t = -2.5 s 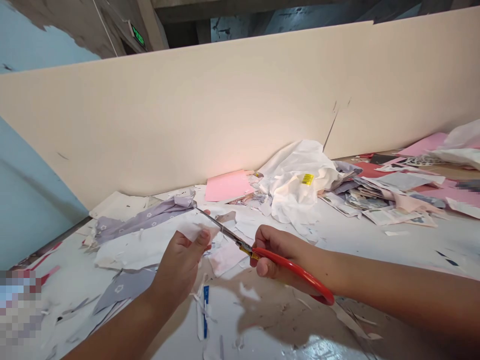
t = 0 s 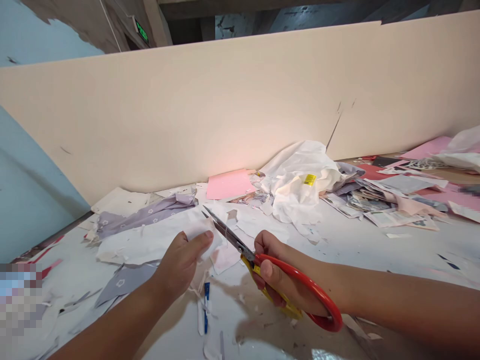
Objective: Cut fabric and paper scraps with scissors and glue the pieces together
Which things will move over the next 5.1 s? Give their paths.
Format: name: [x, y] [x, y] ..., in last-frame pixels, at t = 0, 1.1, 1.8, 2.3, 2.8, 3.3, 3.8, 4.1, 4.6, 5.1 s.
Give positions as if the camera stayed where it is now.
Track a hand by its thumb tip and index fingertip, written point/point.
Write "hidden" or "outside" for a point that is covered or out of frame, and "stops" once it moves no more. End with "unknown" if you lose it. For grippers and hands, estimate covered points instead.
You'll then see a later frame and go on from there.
red and yellow handled scissors: [259, 262] hidden [261, 235] [254, 247] [263, 232] [260, 239] [263, 240] [261, 245] stops
small pale pink paper piece: hidden hidden [210, 252] [234, 266] [244, 242] [235, 242] [212, 229] [214, 234] stops
left hand: [210, 234]/[205, 250] [207, 227]/[204, 231] [208, 246]/[208, 252] [233, 251]/[232, 252] [225, 250]/[233, 248] [241, 244]/[241, 252] [219, 231]/[217, 239] [222, 234]/[220, 244] stops

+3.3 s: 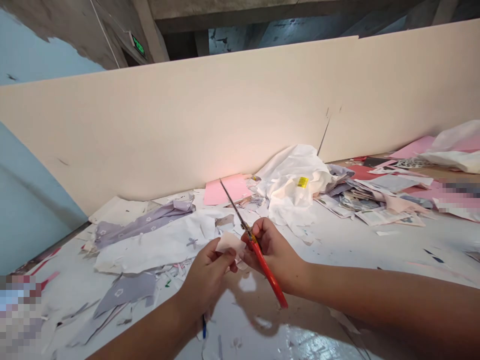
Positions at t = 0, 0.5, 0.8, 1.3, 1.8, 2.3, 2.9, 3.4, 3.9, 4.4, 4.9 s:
red and yellow handled scissors: [253, 241] [257, 242] [255, 247] [254, 249] [253, 249] [253, 250] [254, 249] [260, 235] [251, 242] [257, 239] [257, 234]
small pale pink paper piece: [229, 245] [208, 234] [209, 238] [210, 240] [210, 241] [210, 240] [210, 239] [213, 246] [235, 269] [220, 246] [213, 242]
left hand: [236, 247]/[236, 255] [214, 235]/[213, 243] [217, 238]/[216, 248] [219, 240]/[218, 248] [218, 240]/[216, 248] [217, 241]/[215, 248] [217, 241]/[215, 250] [220, 246]/[219, 255] [240, 280]/[230, 274] [224, 247]/[222, 249] [214, 238]/[212, 245]
right hand: [241, 252]/[257, 238] [247, 263]/[262, 243] [247, 270]/[262, 249] [247, 270]/[262, 251] [248, 268]/[262, 252] [248, 266]/[262, 253] [252, 264]/[262, 255] [250, 245]/[264, 239] [240, 261]/[252, 241] [248, 250]/[260, 238] [250, 248]/[262, 232]

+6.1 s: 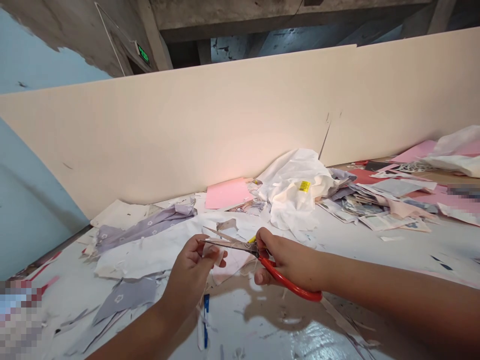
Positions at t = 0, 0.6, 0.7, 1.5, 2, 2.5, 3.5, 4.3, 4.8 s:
red and yellow handled scissors: [259, 255] [259, 254] [258, 254] [259, 256] [261, 257] [261, 257] [264, 235] [268, 230] [266, 238]
small pale pink paper piece: [214, 253] [215, 249] [215, 249] [213, 251] [214, 250] [212, 248] [247, 262] [249, 254] [244, 249]
left hand: [218, 243]/[217, 247] [220, 247]/[218, 250] [220, 246]/[218, 250] [219, 244]/[216, 248] [217, 244]/[213, 252] [215, 243]/[212, 251] [244, 262]/[239, 275] [245, 247]/[250, 246] [247, 247]/[248, 263]
right hand: [257, 275]/[268, 257] [256, 275]/[267, 260] [256, 276]/[267, 260] [257, 272]/[267, 262] [263, 270]/[269, 263] [264, 267]/[270, 261] [257, 232]/[262, 240] [254, 243]/[266, 235] [252, 252]/[265, 236]

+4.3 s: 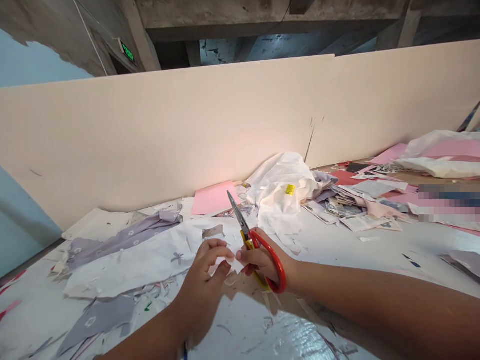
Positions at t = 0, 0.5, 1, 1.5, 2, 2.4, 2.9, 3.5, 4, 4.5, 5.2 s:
red and yellow handled scissors: [251, 238] [248, 246] [251, 245] [254, 226] [244, 239] [239, 253] [239, 256] [239, 257] [239, 257] [241, 258] [240, 246]
small pale pink paper piece: [231, 264] [225, 260] [227, 266] [211, 249] [201, 245] [199, 248] stops
left hand: [227, 257]/[232, 256] [228, 258]/[230, 274] [235, 267]/[228, 276] [217, 250]/[216, 259] [209, 244]/[207, 243] [208, 246]/[204, 250] [209, 247]/[204, 248] [210, 249]/[203, 249] [210, 246]/[202, 244] [209, 245]/[202, 246] [207, 246]/[203, 249]
right hand: [236, 252]/[249, 243] [233, 262]/[247, 245] [234, 250]/[251, 241] [244, 229]/[256, 224] [233, 283]/[249, 246] [236, 281]/[248, 250] [240, 276]/[248, 255] [244, 268]/[250, 257] [245, 269]/[250, 258] [247, 267]/[251, 260] [240, 272]/[251, 247]

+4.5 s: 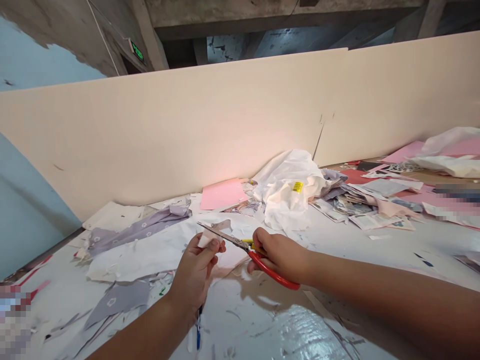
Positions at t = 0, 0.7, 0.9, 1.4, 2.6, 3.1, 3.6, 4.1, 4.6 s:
red and yellow handled scissors: [250, 250] [249, 238] [245, 247] [247, 249] [249, 250] [249, 250] [251, 248] [257, 233] [257, 233]
small pale pink paper piece: [210, 240] [209, 238] [204, 237] [206, 240] [208, 239] [208, 240] [210, 238] [220, 247] [240, 259]
left hand: [220, 237]/[213, 238] [218, 237]/[214, 240] [216, 235]/[210, 235] [221, 238]/[211, 237] [219, 236]/[212, 243] [219, 237]/[212, 243] [218, 239]/[211, 241] [225, 253]/[219, 253] [244, 261]/[242, 268]
right hand: [256, 259]/[259, 252] [250, 262]/[260, 240] [248, 284]/[254, 245] [250, 278]/[256, 250] [255, 264]/[259, 253] [256, 263]/[259, 254] [256, 258]/[261, 252] [247, 254]/[260, 235] [246, 253]/[257, 242]

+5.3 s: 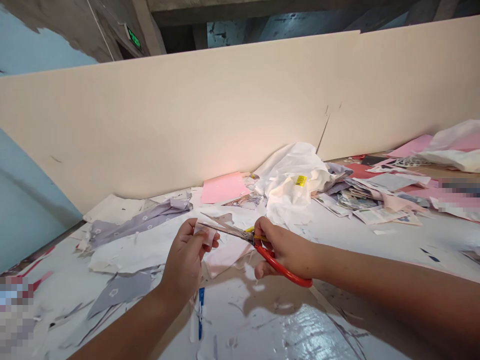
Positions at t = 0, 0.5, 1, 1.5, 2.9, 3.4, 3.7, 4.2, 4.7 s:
red and yellow handled scissors: [255, 241] [256, 242] [255, 242] [256, 242] [265, 217] [274, 219] stops
small pale pink paper piece: [205, 232] [207, 233] [208, 233] [209, 233] [221, 238] [219, 260] [221, 259] hidden hidden
left hand: [209, 230]/[207, 231] [211, 232]/[212, 234] [212, 229]/[211, 237] [211, 229]/[209, 239] [220, 237]/[223, 240] [220, 254]/[217, 257] [220, 256]/[215, 258] [218, 260]/[216, 259] [215, 265]/[215, 255]
right hand: [255, 273]/[264, 243] [257, 270]/[264, 244] [259, 266]/[265, 244] [256, 258]/[266, 243] [264, 226]/[273, 218] [279, 220]/[283, 214] [267, 226]/[269, 221] [237, 307]/[231, 276] [240, 306]/[231, 277]

